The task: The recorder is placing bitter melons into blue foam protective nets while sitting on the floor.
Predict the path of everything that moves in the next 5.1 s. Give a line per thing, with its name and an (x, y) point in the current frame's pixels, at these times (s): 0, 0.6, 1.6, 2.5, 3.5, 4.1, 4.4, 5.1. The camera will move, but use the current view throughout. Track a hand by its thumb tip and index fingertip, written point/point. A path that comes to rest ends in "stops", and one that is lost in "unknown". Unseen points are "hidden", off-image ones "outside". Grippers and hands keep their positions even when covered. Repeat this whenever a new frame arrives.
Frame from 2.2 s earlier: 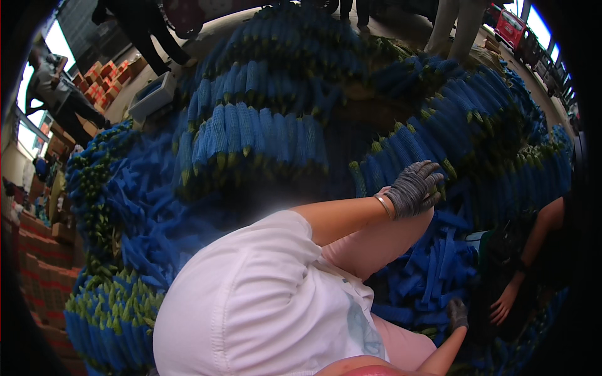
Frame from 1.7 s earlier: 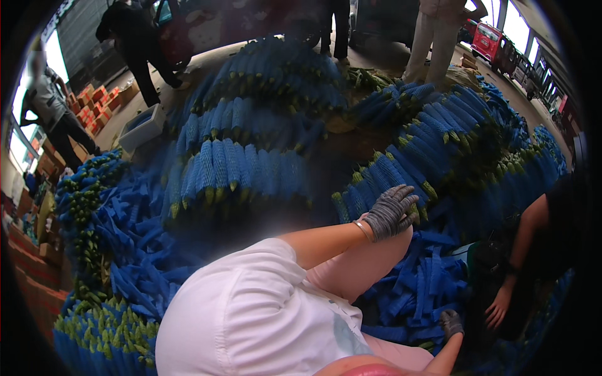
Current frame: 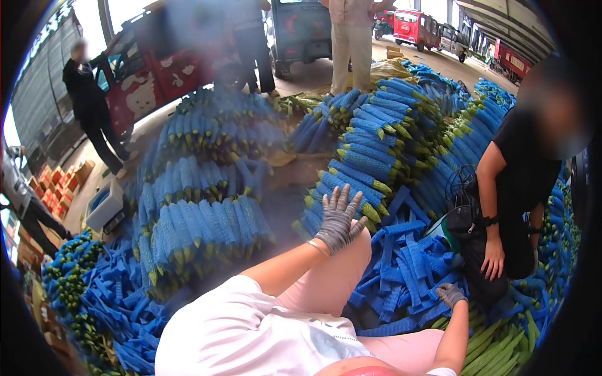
blue foam net sleeve: hidden (393, 327) (373, 326) (422, 282) (425, 275) (436, 282) (438, 294) (393, 288)
left hand: (362, 220)/(357, 194) (376, 219)/(375, 185) (406, 256)/(414, 244) (416, 264)/(417, 266) (404, 279)/(411, 270) (431, 291)/(444, 289) (445, 288)/(454, 282) (417, 271)/(422, 272)
right hand: (435, 291)/(437, 289) (435, 299)/(441, 295) (385, 312)/(389, 319) (423, 290)/(427, 281) (414, 286)/(419, 282) (395, 300)/(401, 291) (396, 315)/(402, 303) unknown

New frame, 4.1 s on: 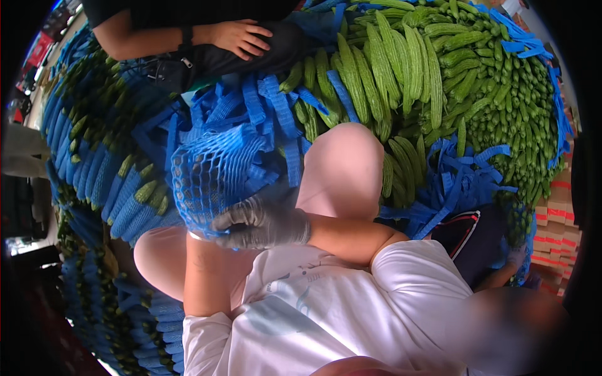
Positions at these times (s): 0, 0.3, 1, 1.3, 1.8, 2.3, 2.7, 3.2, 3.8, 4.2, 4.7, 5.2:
blue foam net sleeve: (214, 177) (235, 174) (222, 211) (221, 209) (215, 233) (215, 260) (214, 244) (212, 199) (116, 312) (155, 305) (153, 317) (170, 334)
long green bitter melon: (434, 83) (434, 83) (435, 72) (445, 77) (327, 116) (225, 143) (218, 209) (215, 197) (134, 304) (166, 303) (162, 315) (178, 330)
left hand: (239, 161)/(242, 142) (245, 131)/(244, 112) (213, 161)/(220, 147) (215, 156)/(219, 142) (235, 187)/(253, 131) (223, 213)/(223, 182) (205, 241)/(217, 211) (245, 272)/(228, 245) (129, 313)/(127, 294) (162, 304)/(162, 307) (161, 313)/(160, 320) (182, 326)/(180, 337)
right hand: (226, 247)/(216, 235) (243, 261)/(229, 247) (429, 103)/(447, 95) (440, 101)/(449, 97) (376, 118)/(365, 82) (234, 213)/(237, 156) (220, 172)/(223, 174) (228, 176)/(218, 173) (150, 236)/(139, 206) (228, 162)/(222, 148) (240, 162)/(235, 149) (239, 153)/(233, 147)

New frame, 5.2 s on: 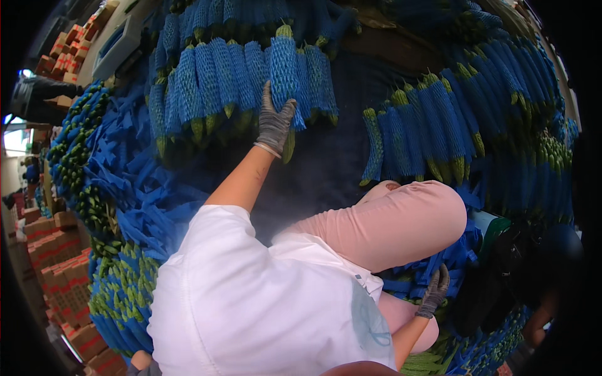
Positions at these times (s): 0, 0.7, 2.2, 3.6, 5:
blue foam net sleeve: (285, 77) (158, 92) hidden hidden hidden
long green bitter melon: (286, 92) (157, 98) hidden hidden hidden
blue foam net sleeve: hidden hidden (412, 322) (448, 279) (438, 312)
left hand: (292, 104)/(271, 84) (161, 112)/(150, 105) (487, 258)/(502, 252) (404, 355)/(415, 359) (436, 322)/(442, 325)
right hand: (437, 272)/(442, 265) (432, 280)/(436, 275) (391, 324)/(396, 332) (427, 309)/(429, 302) (404, 348)/(408, 343)

